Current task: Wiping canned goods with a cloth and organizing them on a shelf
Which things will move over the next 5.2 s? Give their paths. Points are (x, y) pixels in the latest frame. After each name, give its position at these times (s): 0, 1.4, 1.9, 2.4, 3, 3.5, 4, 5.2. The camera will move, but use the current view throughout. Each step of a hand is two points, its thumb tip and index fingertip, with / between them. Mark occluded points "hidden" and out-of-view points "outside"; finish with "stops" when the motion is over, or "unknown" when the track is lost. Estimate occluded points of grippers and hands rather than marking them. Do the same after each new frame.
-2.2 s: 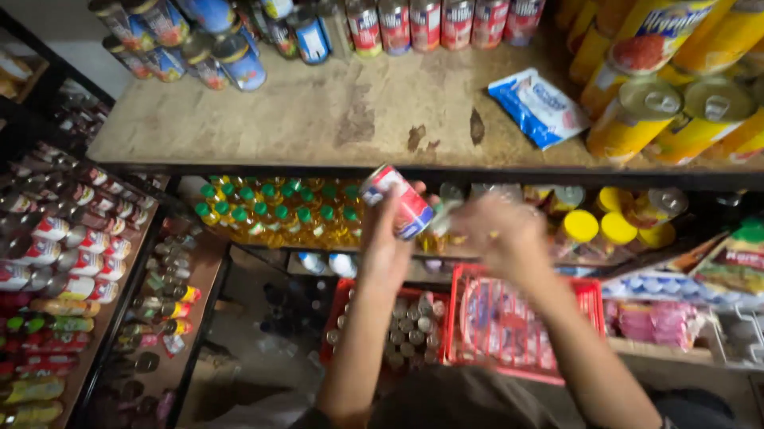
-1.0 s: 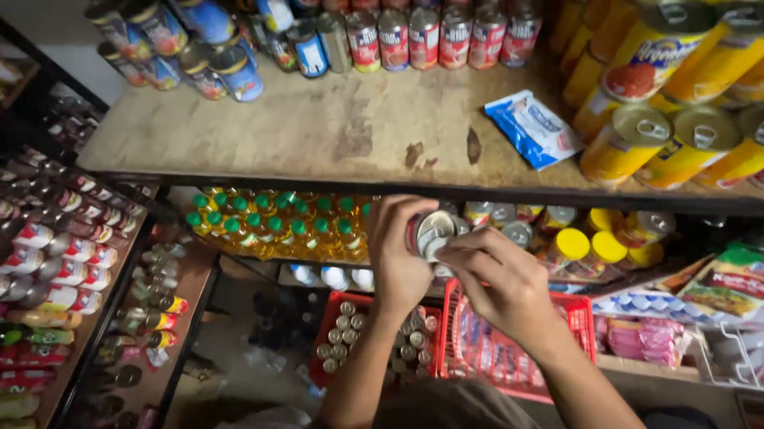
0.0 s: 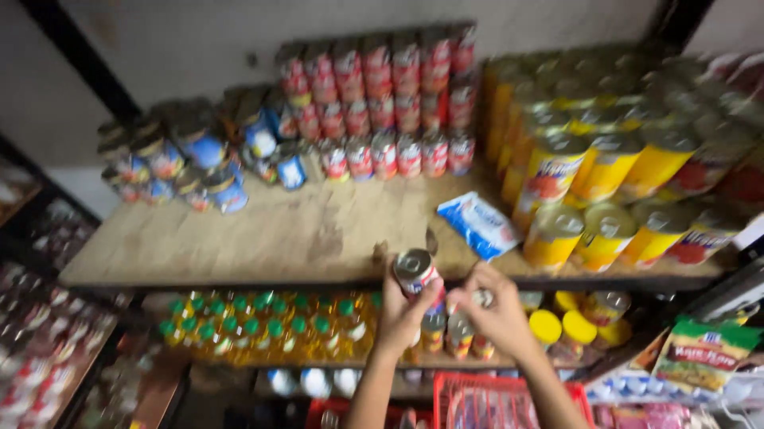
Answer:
white wiping cloth: (481, 298) hidden hidden hidden (403, 354) hidden hidden (369, 403)
red Don Primo can: (417, 275) (469, 47) (462, 50) (459, 56) hidden hidden hidden hidden
left hand: (439, 281)/(406, 251) (397, 243)/(391, 227) (398, 239)/(397, 229) (396, 245)/(391, 233) (322, 378)/(309, 367) outside outside (360, 416)/(340, 394)
right hand: (457, 292)/(466, 301) (461, 56)/(482, 44) (461, 58)/(482, 43) (465, 71)/(477, 48) (400, 364)/(395, 336) (390, 403)/(383, 404) outside/(391, 407) (379, 407)/(359, 392)

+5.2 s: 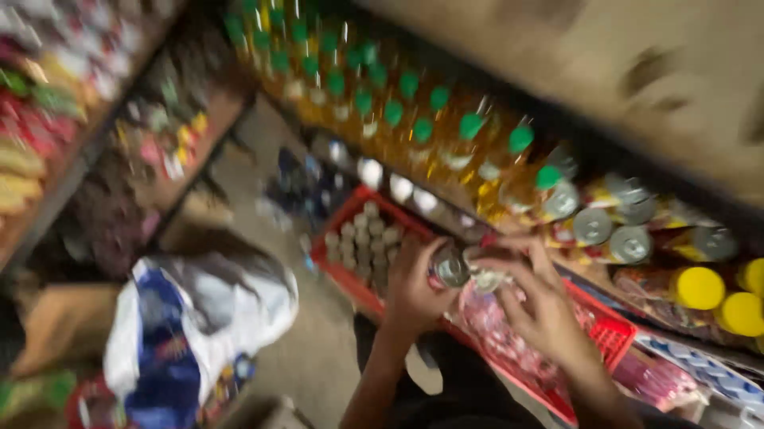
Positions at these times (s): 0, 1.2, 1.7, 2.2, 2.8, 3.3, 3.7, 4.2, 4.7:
white wiping cloth: (485, 274) (577, 238) (676, 236) (738, 220) (724, 253) (589, 219) (575, 264) (597, 155) (560, 256)
red Don Primo can: (448, 268) (542, 215) (628, 192) (664, 193) (643, 205) (553, 151) (534, 169) (542, 213) (564, 172)
left hand: (457, 275)/(446, 241) (568, 205)/(597, 176) (651, 189)/(690, 152) (651, 168)/(754, 143) (632, 213)/(719, 177) (540, 152)/(562, 130) (508, 144)/(536, 116) (535, 141)/(564, 127) (553, 136)/(589, 119)
right hand: (493, 284)/(478, 256) (587, 245)/(568, 245) (684, 228)/(664, 239) outside/(757, 229) (759, 233)/(730, 261) (615, 274)/(583, 255) (609, 269)/(582, 273) (564, 217)/(550, 191) (585, 268)/(567, 282)

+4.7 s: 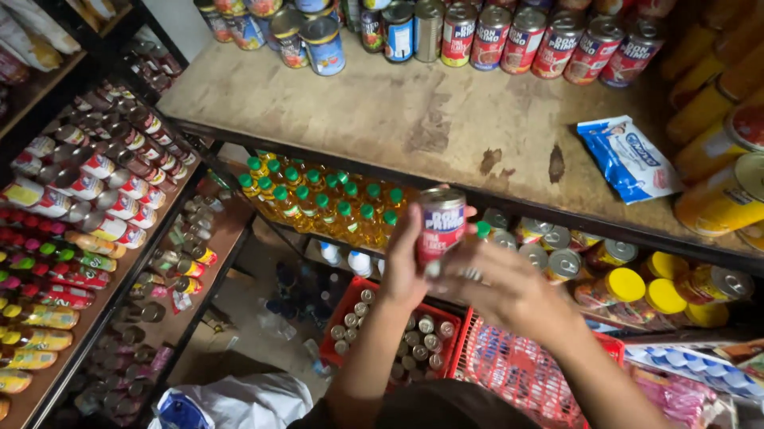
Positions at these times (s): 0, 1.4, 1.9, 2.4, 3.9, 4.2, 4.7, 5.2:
white wiping cloth: (437, 271) (436, 252) (453, 200) (461, 154) (517, 154) (516, 156) (511, 149) (413, 279)
red Don Primo can: (441, 228) (445, 207) (440, 213) (456, 169) outside outside outside hidden
left hand: (422, 212)/(449, 197) (428, 191)/(459, 185) (407, 174)/(448, 171) (431, 124)/(461, 129) (434, 15)/outside outside (425, 3)/outside (316, 308)/(297, 299)
right hand: (449, 273)/(446, 284) (464, 252)/(447, 250) (455, 221)/(451, 222) (465, 157)/(466, 153) (527, 163)/(524, 159) (524, 166)/(520, 160) (523, 156)/(521, 148) (419, 271)/(412, 264)

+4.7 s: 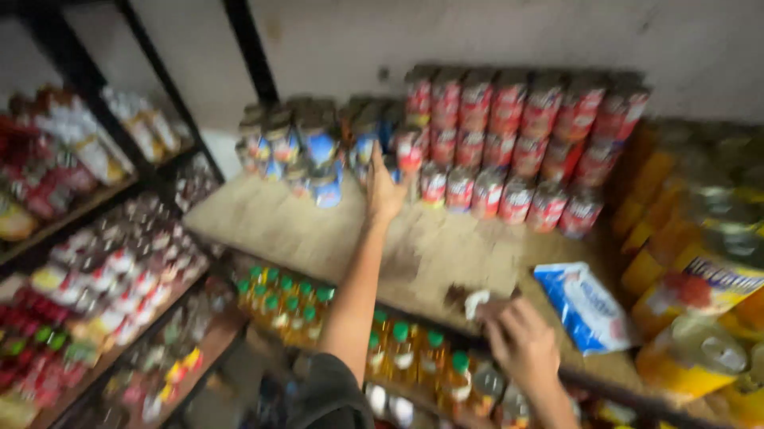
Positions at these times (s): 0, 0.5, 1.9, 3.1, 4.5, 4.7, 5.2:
white wiping cloth: (476, 304) outside hidden outside (454, 406) (454, 425) outside
red Don Primo can: hidden hidden hidden outside (442, 405) (450, 415) (424, 386)
left hand: (415, 171)/(379, 139) outside outside outside/(381, 423) (444, 402)/(445, 380) (440, 402)/(450, 379) outside/(430, 356)
right hand: (488, 313)/(487, 305) (382, 425)/(375, 416) outside outside (469, 405)/(466, 416) (462, 412)/(455, 421) outside

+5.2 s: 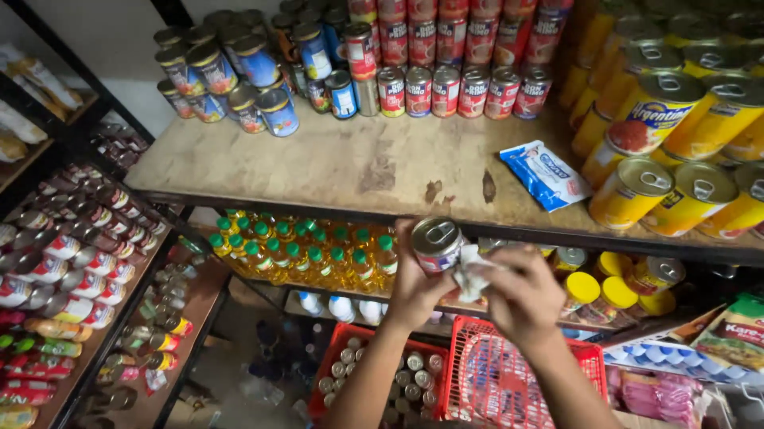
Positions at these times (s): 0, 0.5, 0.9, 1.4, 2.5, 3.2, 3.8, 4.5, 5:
white wiping cloth: (470, 272) (443, 283) (425, 298) (430, 282) (475, 248) (488, 262) (414, 296) hidden hidden
red Don Primo can: (437, 244) (431, 238) (420, 249) (422, 251) (459, 267) (459, 304) (386, 270) (394, 44) (342, 80)
left hand: (468, 270)/(437, 221) (425, 241)/(428, 204) (403, 238)/(418, 217) (393, 231)/(423, 222) (437, 241)/(454, 219) (436, 277)/(500, 240) (376, 285)/(386, 233) (281, 328)/(281, 303) (314, 376)/(309, 360)
right hand: (486, 269)/(478, 271) (454, 294)/(442, 280) (433, 291)/(424, 301) (439, 285)/(426, 275) (477, 285)/(469, 263) (491, 287)/(493, 286) (383, 302)/(386, 257) (385, 65)/(410, 60) (339, 104)/(357, 78)

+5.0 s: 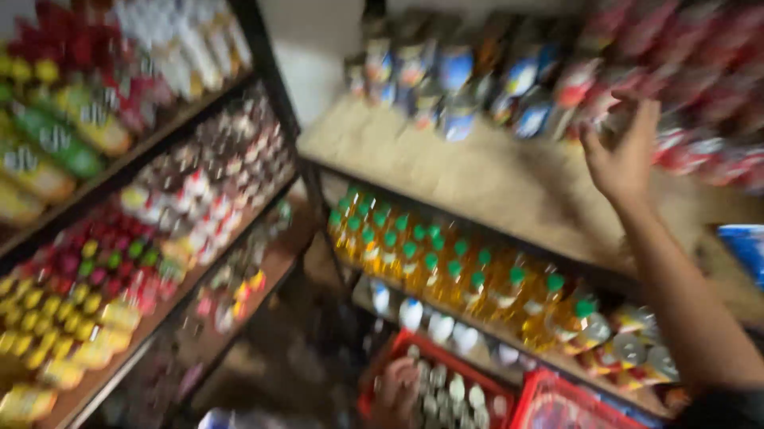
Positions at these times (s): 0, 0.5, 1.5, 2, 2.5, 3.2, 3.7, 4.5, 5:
white wiping cloth: hidden (502, 363) hidden hidden (521, 402) (657, 417) outside outside (759, 423)
red Don Primo can: hidden hidden (389, 380) (401, 370) (494, 407) (613, 412) outside (682, 423) (705, 411)
left hand: (413, 382)/(409, 362) (416, 403)/(413, 398) outside outside (500, 426)/(496, 387) (618, 414)/(630, 394) outside/(705, 414) (684, 428)/(709, 416) (699, 414)/(729, 402)
right hand: (590, 122)/(629, 101) (497, 370)/(488, 351) (394, 382)/(377, 380) (410, 375)/(401, 368) outside/(508, 386) outside/(647, 424) outside outside outside

